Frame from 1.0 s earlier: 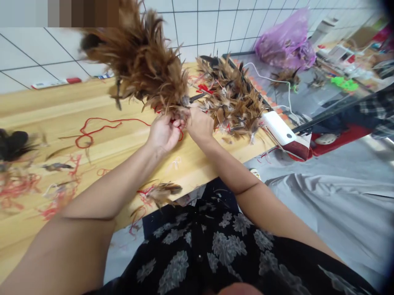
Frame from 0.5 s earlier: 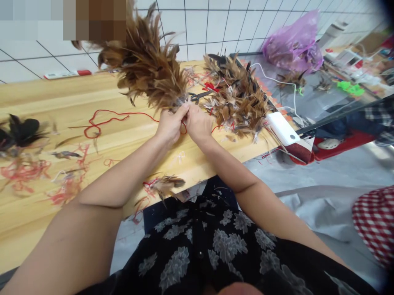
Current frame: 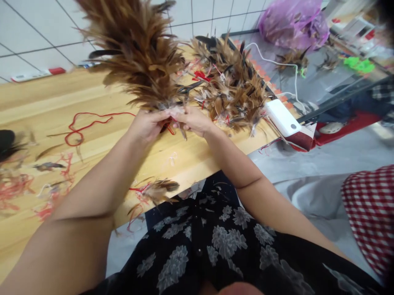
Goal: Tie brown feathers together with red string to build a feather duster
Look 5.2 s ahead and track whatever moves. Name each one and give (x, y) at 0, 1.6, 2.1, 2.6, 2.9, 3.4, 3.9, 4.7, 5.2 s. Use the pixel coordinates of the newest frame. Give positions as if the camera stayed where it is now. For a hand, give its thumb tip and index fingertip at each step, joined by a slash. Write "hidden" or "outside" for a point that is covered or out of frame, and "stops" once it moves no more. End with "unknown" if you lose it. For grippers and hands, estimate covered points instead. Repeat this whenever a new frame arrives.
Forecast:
brown feather duster: (140, 53) (147, 59) (152, 43) (158, 26) (146, 35) (139, 36) (124, 47) (143, 11) (156, 15)
long red string: (89, 123) (85, 126) (118, 124) (142, 122) (90, 124) (87, 124) (79, 129) (113, 115) (84, 124)
small brown feather tuft: hidden hidden (228, 86) (162, 38) (155, 87) (163, 86) (153, 93) hidden hidden
left hand: (176, 113)/(173, 109) (137, 83)/(138, 83) (218, 102)/(221, 102) (171, 15)/(158, 39) (160, 71)/(157, 88) (166, 87)/(163, 94) (156, 94)/(156, 96) (167, 102)/(160, 92) (177, 112)/(178, 100)
right hand: (158, 111)/(171, 118) (174, 106)/(177, 114) unknown

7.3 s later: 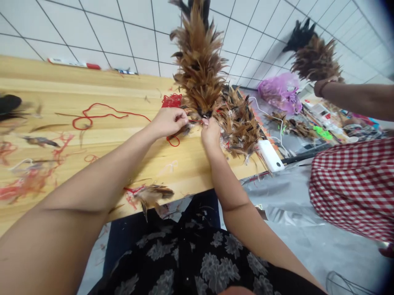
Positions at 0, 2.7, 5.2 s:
brown feather duster: (199, 66) (194, 74) (190, 81)
long red string: (105, 115) (137, 109) hidden
left hand: (186, 121)/(185, 124) (203, 130)/(194, 131) unknown
right hand: (206, 120)/(203, 122) (189, 119)/(200, 127) (182, 115)/(189, 128)

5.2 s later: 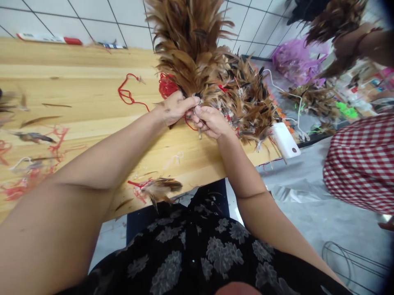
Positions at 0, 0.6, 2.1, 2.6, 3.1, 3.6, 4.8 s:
brown feather duster: (191, 49) (230, 44) (120, 165) (249, 14) (221, 26) (217, 38) (304, 48)
long red string: hidden (131, 98) hidden (153, 86) (134, 95) (103, 110) (105, 112)
right hand: (184, 98)/(194, 114) (206, 89)/(206, 103) (188, 128)/(189, 134) (212, 82)/(217, 101) (200, 91)/(213, 110) (212, 84)/(212, 104) (222, 87)/(225, 84)

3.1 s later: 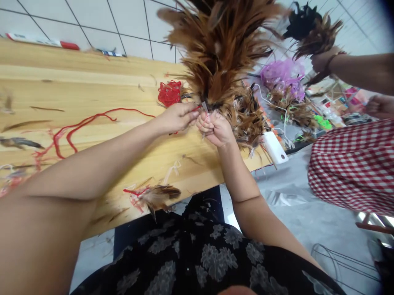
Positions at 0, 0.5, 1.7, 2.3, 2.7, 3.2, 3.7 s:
brown feather duster: (220, 49) (215, 57) (288, 72) (284, 68) (273, 70) (261, 79) (250, 76)
long red string: (133, 102) (103, 116) (106, 119) (105, 123) (106, 124) (116, 127) (122, 133)
right hand: (200, 102)/(211, 119) (210, 96)/(209, 114) (219, 98)/(222, 96) (215, 100)/(219, 97) (212, 100)/(216, 100) (212, 103)/(217, 101) (207, 103)/(212, 101)

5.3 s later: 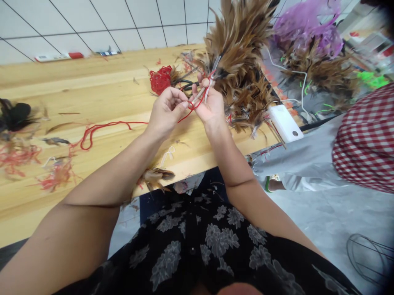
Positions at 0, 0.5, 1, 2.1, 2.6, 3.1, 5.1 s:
brown feather duster: (239, 37) (223, 34) hidden (207, 14) (198, 21) (199, 27) (206, 23)
long red string: (114, 124) (114, 124) (111, 126) (112, 129) (109, 130) (113, 130) (107, 130)
left hand: (195, 100)/(183, 101) (196, 95)/(182, 93) (181, 64)/(169, 64) (188, 107)/(186, 102) (192, 101)/(186, 98) (191, 99)/(183, 97) (182, 97)/(174, 96)
right hand: (201, 81)/(202, 82) (189, 77)/(190, 79) unknown

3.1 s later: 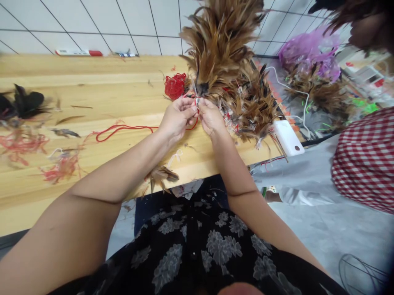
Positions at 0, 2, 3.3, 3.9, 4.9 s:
brown feather duster: (220, 45) (227, 43) (239, 98) (239, 100) (244, 100)
long red string: (126, 128) (120, 128) (152, 127) (159, 126) (122, 126)
left hand: (203, 107)/(197, 104) (195, 103)/(187, 102) (180, 116)/(182, 95) (184, 109)/(174, 94) (195, 98)/(187, 100)

